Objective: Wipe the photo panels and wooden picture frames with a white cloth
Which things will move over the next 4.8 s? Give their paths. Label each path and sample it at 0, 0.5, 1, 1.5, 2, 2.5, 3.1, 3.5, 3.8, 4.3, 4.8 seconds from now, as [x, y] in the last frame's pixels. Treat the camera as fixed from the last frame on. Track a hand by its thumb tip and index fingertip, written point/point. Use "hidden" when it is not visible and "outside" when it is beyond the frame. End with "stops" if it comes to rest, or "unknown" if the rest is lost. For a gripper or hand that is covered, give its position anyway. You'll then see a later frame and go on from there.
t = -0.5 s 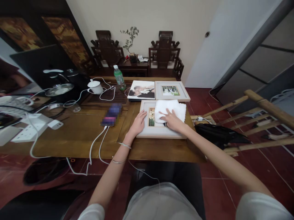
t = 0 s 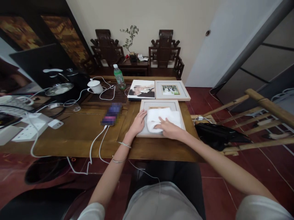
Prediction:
white cloth: [163, 120] [167, 110] [159, 121] [153, 101] [176, 102] [158, 102] [158, 115] [158, 121] [155, 127] [172, 129] [180, 129]
left hand: [143, 119]/[149, 113] [143, 119]/[149, 113] [145, 117]/[148, 111] [143, 119]/[149, 114] [142, 119]/[149, 114] [145, 116]/[146, 107] [144, 111]/[146, 106] [143, 111]/[146, 107] [147, 112]/[147, 109] [146, 117]/[149, 112] [143, 118]/[149, 112]
right hand: [167, 130]/[152, 128] [166, 120]/[155, 117] [158, 131]/[147, 132] [150, 109]/[143, 106] [170, 111]/[164, 109] [151, 111]/[147, 109] [152, 123]/[145, 122] [150, 132]/[146, 132] [142, 137]/[141, 135] [160, 139]/[156, 138] [175, 140]/[165, 137]

